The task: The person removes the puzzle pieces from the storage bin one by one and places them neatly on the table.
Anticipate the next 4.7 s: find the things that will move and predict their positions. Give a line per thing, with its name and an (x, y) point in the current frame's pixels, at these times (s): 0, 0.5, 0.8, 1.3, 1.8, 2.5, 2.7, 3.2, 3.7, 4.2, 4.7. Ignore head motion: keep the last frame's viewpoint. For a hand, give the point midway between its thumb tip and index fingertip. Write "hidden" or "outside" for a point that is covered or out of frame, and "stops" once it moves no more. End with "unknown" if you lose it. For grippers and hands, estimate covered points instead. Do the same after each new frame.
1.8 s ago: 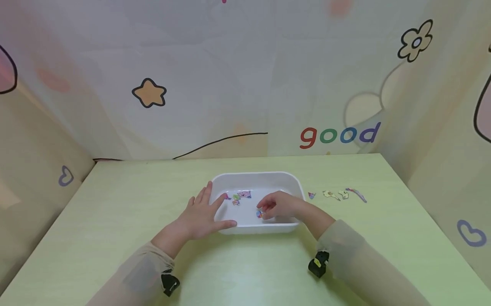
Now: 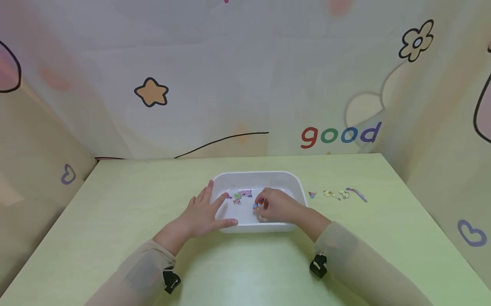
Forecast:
blue, purple and orange puzzle piece: (256, 207) (275, 196) (287, 195) (302, 193) (318, 190) (337, 191) (342, 192) (350, 192) (361, 193) (367, 193) (372, 193)
right hand: (259, 206) (277, 197) (288, 195) (301, 193) (316, 190) (333, 191) (338, 192) (347, 193) (357, 193) (361, 191) (367, 192)

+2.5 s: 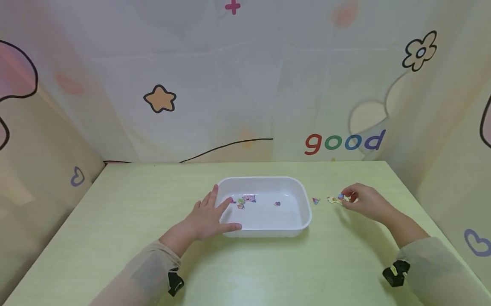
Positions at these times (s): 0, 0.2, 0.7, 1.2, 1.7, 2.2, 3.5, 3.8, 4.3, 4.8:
blue, purple and orange puzzle piece: (341, 197) (346, 198) (354, 199) (365, 200) (371, 200) (376, 200) stops
right hand: (337, 197) (341, 198) (350, 199) (360, 199) (365, 198) (371, 198) (307, 181) (282, 188) (274, 191) (271, 197)

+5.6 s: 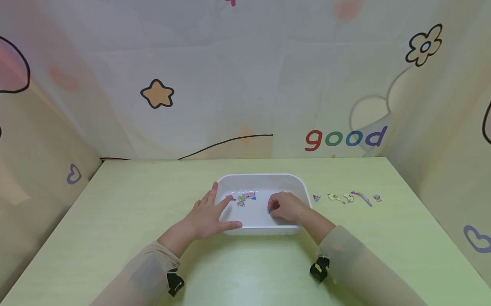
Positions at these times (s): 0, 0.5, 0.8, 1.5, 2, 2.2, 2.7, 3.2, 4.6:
tiny purple puzzle piece: (271, 211) (267, 207) (264, 200) (301, 196) (326, 206) (326, 208) (320, 210) stops
right hand: (272, 209) (266, 202) (268, 197) (301, 193) (325, 201) (324, 203) (319, 205) (320, 202) (257, 183)

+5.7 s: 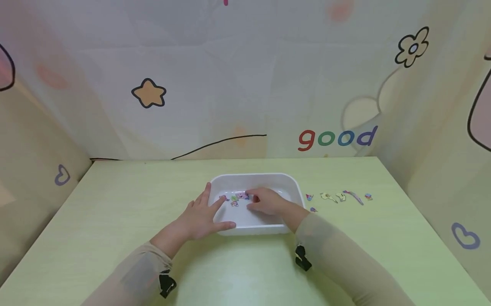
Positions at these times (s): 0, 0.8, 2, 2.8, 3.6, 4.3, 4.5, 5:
large pink and purple puzzle piece: (244, 196) (244, 202) (281, 197) (303, 201) (327, 205) (331, 210) stops
right hand: (249, 197) (251, 202) (286, 197) (306, 200) (327, 205) (332, 208) (331, 209) (321, 196)

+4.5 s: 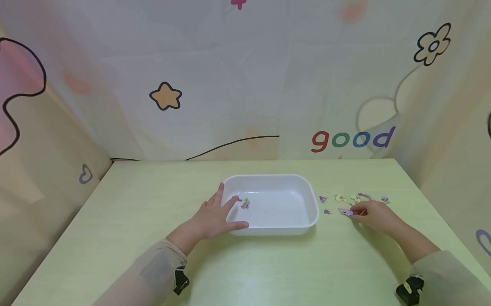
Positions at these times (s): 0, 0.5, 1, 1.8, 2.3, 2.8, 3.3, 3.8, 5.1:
small pink patterned puzzle piece: (245, 206) (245, 206) (245, 206) (245, 206) (245, 206) (245, 208) (246, 211) (246, 211) (283, 194)
right hand: (346, 211) (335, 198) (292, 186) (250, 189) (248, 198) (249, 205) (248, 210) (248, 208) (279, 193)

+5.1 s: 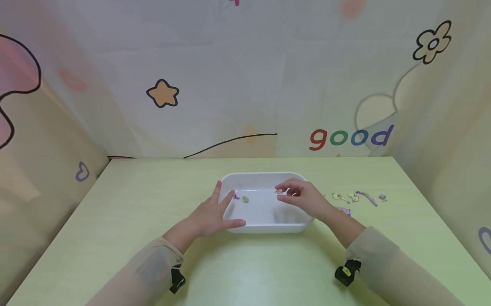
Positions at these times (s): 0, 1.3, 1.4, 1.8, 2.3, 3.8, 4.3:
small pink patterned puzzle piece: (280, 193) (321, 196) (324, 196) (336, 198) (352, 202) (357, 212) (358, 213)
right hand: (277, 191) (316, 193) (319, 193) (331, 194) (344, 198) (350, 207) (336, 192)

